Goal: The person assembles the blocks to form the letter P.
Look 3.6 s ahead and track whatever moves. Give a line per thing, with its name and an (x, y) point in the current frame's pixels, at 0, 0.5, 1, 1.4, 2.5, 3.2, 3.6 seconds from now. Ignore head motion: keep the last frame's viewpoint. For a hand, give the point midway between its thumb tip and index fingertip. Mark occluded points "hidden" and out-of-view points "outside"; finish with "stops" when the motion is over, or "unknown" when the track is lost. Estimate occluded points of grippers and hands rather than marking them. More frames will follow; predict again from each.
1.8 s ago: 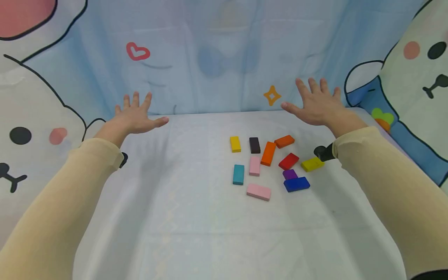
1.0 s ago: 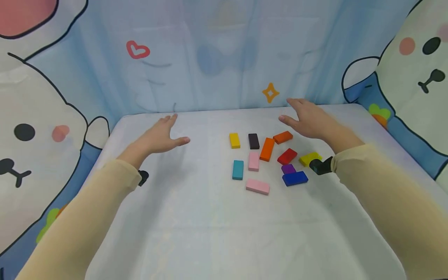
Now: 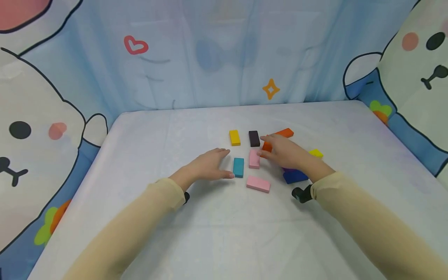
short pink block: (254, 159) (254, 159) (252, 157) (244, 155) (240, 155) stops
left hand: (244, 162) (248, 166) (248, 167) (246, 170) stops
right hand: (271, 146) (269, 157) (266, 156) (259, 155) (255, 155) stops

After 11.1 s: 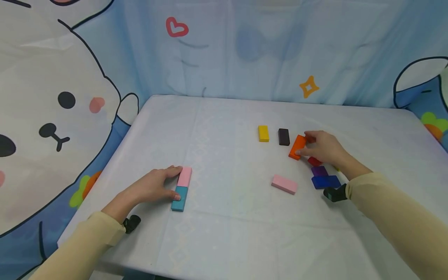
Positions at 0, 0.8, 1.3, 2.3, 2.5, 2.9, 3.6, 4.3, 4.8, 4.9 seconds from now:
long orange block: (298, 147) (298, 149) (287, 157) (247, 157) (240, 156) (223, 153) (201, 154) (192, 154) stops
right hand: (312, 142) (311, 146) (301, 155) (262, 154) (256, 153) (239, 151) (217, 150) (207, 151) stops

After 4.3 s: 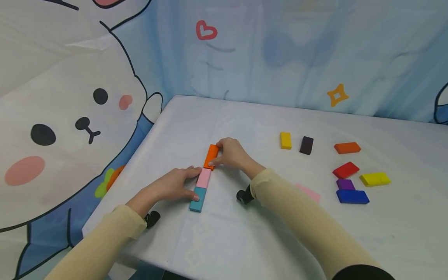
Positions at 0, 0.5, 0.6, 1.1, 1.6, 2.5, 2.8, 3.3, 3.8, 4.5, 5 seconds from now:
right hand: (226, 154) (225, 154) (225, 154) (224, 155) (224, 157) (224, 157) (224, 157) (224, 158) (228, 154) (266, 143) (295, 138)

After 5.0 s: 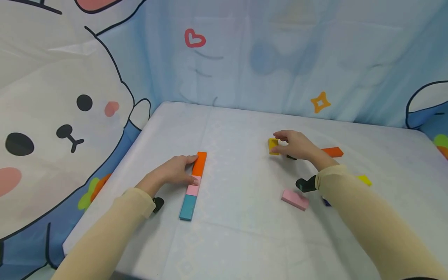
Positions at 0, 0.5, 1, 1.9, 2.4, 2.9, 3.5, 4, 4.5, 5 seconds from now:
short yellow block: (273, 145) (273, 145) (273, 147) (251, 150) (237, 151) (225, 149) (219, 147) (215, 146) (205, 144) (203, 144)
right hand: (282, 143) (287, 144) (285, 145) (264, 149) (252, 149) (240, 147) (234, 145) (230, 144) (220, 143) (218, 144)

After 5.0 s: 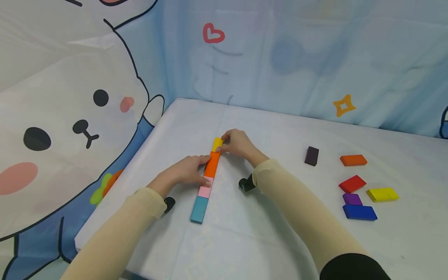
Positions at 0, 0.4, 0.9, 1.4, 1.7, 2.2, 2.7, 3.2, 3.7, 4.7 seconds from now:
right hand: (232, 144) (232, 145) (232, 145) (232, 146) (232, 146) (232, 146) (241, 147) (275, 159) (311, 185) (333, 209)

